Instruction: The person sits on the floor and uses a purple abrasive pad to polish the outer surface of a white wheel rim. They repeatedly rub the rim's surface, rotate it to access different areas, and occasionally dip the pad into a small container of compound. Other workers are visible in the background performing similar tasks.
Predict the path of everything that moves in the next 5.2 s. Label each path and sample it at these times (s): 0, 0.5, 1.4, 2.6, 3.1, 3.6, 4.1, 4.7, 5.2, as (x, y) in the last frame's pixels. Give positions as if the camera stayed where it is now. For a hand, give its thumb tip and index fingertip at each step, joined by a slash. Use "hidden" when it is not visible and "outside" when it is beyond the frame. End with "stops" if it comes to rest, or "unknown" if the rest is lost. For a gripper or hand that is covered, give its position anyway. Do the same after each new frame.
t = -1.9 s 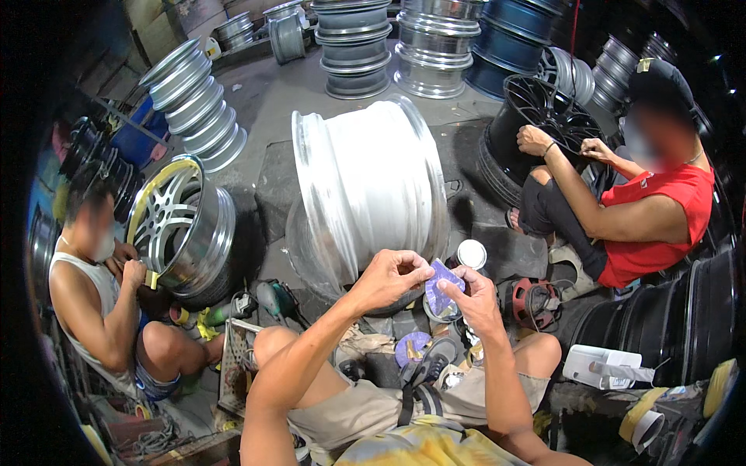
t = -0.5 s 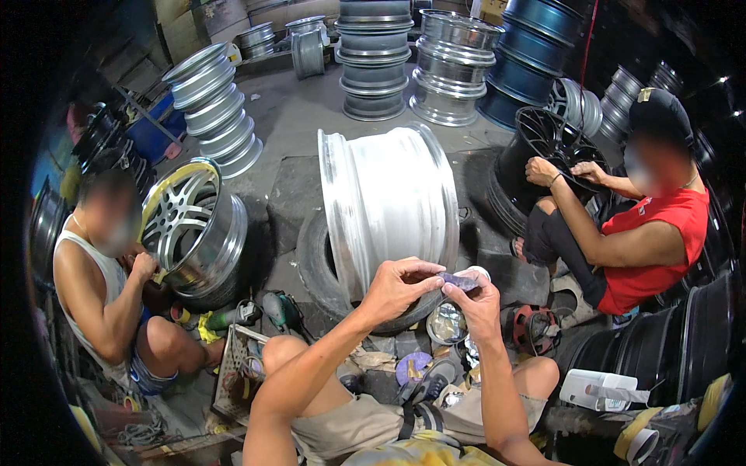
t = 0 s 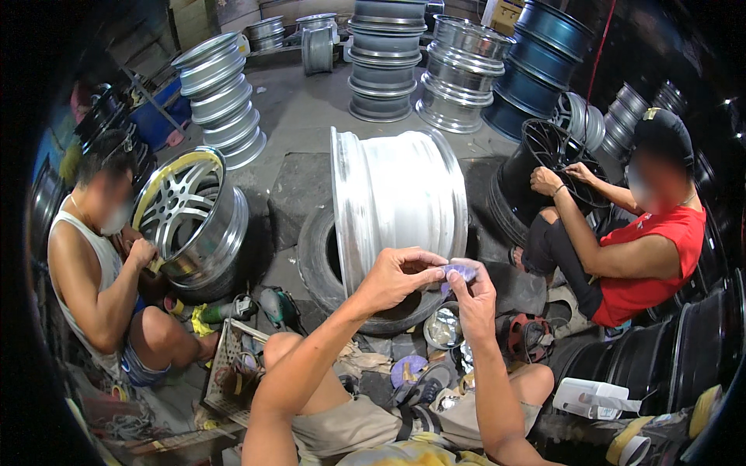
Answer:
purple abrasive pad: (458, 274) (443, 256) (428, 285) (451, 269) (444, 273) (448, 279) (444, 269) (447, 205) (443, 186)
left hand: (441, 272)/(446, 266) (431, 262)/(433, 250) (429, 274)/(423, 274) (434, 279)/(434, 278) (434, 276)/(437, 269) (438, 276)/(440, 276) (429, 261)/(431, 264) (356, 152)/(344, 158) (356, 150)/(351, 160)
right hand: (450, 273)/(454, 264) (443, 269)/(442, 269) (439, 281)/(437, 278) (453, 268)/(447, 266) (445, 277)/(440, 271) (445, 280)/(445, 270) (440, 264)/(437, 261) (443, 201)/(451, 199) (442, 182)/(446, 180)

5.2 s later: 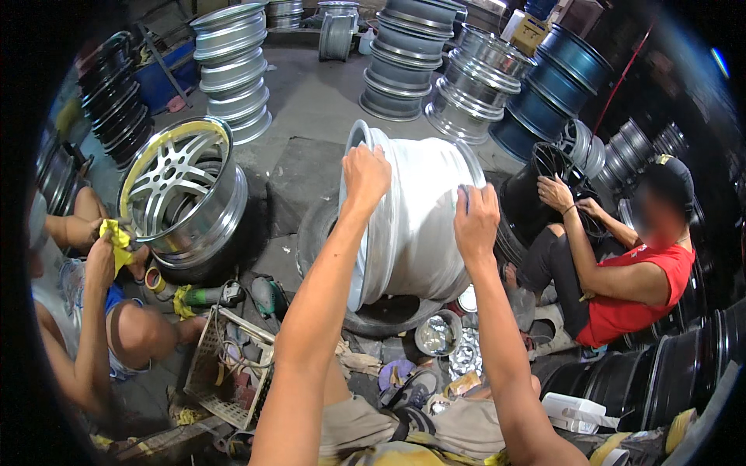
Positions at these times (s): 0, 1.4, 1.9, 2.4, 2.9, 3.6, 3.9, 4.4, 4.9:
purple abrasive pad: (464, 198) (459, 180) (453, 188) (451, 229) (453, 211) (448, 210) (450, 186) (453, 204) (456, 230)
left hand: (379, 148)/(371, 157) (371, 149)/(362, 158) (369, 148)/(359, 158) (363, 148)/(355, 158) (368, 148)/(357, 156) (366, 146)/(358, 156) (370, 147)/(361, 157) (367, 147)/(357, 157) (363, 148)/(354, 157)
right hand: (464, 194)/(467, 192) (455, 182)/(460, 178) (453, 191)/(458, 189) (446, 220)/(450, 213) (450, 211)/(454, 206) (446, 213)/(451, 205) (448, 196)/(452, 193) (453, 202)/(457, 199) (454, 220)/(458, 216)

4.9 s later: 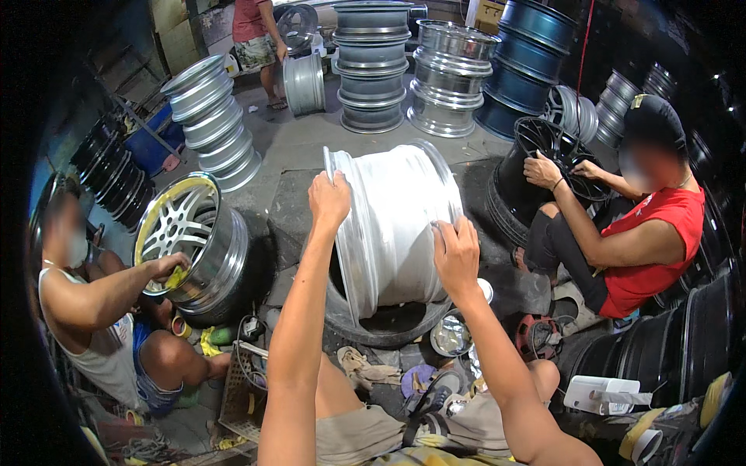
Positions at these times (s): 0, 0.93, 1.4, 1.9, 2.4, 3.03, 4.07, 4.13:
purple abrasive pad: (439, 228) (444, 232) (444, 199) (445, 218) (445, 224) (438, 193) (453, 234) (453, 233)
right hand: (435, 219)/(439, 215) (440, 230)/(447, 233) (438, 199)/(451, 202) (436, 211)/(454, 215) (435, 215)/(453, 218) (429, 196)/(445, 196) (441, 230)/(466, 217) (440, 221)/(464, 208)

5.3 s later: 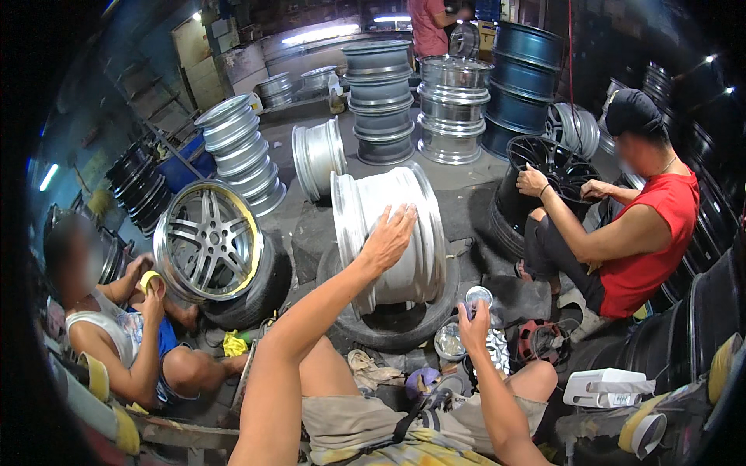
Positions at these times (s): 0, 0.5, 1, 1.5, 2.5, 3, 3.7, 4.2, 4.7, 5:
purple abrasive pad: (471, 310) (455, 335) (436, 352) (439, 342) (441, 327) (445, 308) (432, 305) (440, 294) (432, 294) (433, 296)
left hand: (401, 235)/(411, 212) (407, 292)/(407, 281) (423, 341)/(424, 334) (432, 336)/(428, 336) (430, 315)/(432, 317) (428, 297)/(427, 299) (413, 296)/(414, 296) (423, 288)/(429, 282) (418, 288)/(421, 284) (422, 293)/(425, 289)
right hand: (460, 305)/(470, 305) (449, 333)/(463, 323) (431, 356)/(437, 352) (431, 345)/(434, 346) (433, 321)/(439, 317) (532, 117)/(528, 80) (453, 217)/(452, 205) (439, 299)/(435, 295) (429, 298)/(432, 299) (426, 302)/(430, 296)

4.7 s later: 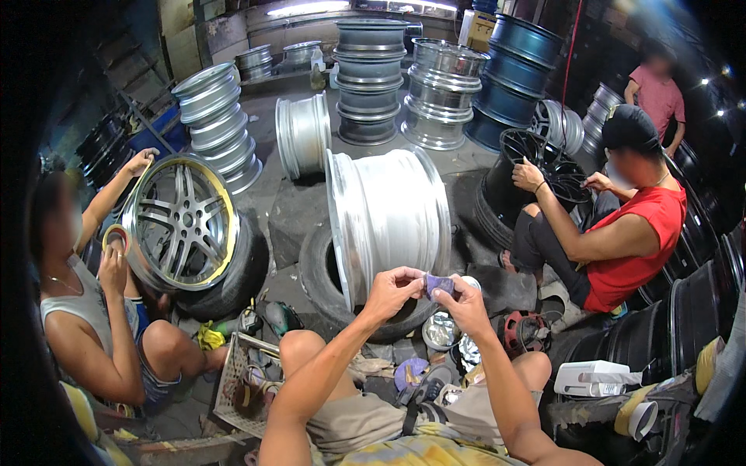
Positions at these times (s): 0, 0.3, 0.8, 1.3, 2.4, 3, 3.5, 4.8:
purple abrasive pad: (438, 287) (439, 289) (439, 289) (430, 229) (426, 203) (428, 191) (423, 220) (423, 204)
left hand: (425, 280)/(425, 276) (429, 286)/(430, 281) (425, 283)/(427, 282) (347, 168)/(330, 164) (346, 183)/(342, 191) stops
right hand: (436, 292)/(437, 292) (433, 295)/(436, 289) (431, 290)/(429, 291) (428, 227)/(433, 226) (424, 200)/(429, 197) (425, 198)/(430, 194) (416, 214)/(422, 213) (424, 219)/(423, 197)

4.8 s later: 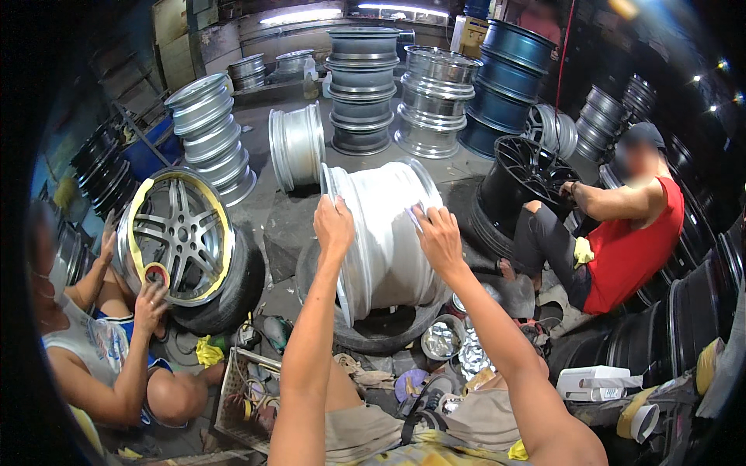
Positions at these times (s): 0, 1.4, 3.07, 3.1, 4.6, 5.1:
purple abrasive pad: (416, 218) (416, 243) (419, 235) (419, 232) (403, 205) (401, 196)
right hand: (418, 232)/(415, 210) (420, 253)/(419, 232) (419, 230)/(415, 213) (419, 231)/(416, 215) (411, 220)/(406, 203) (405, 211)/(402, 195)

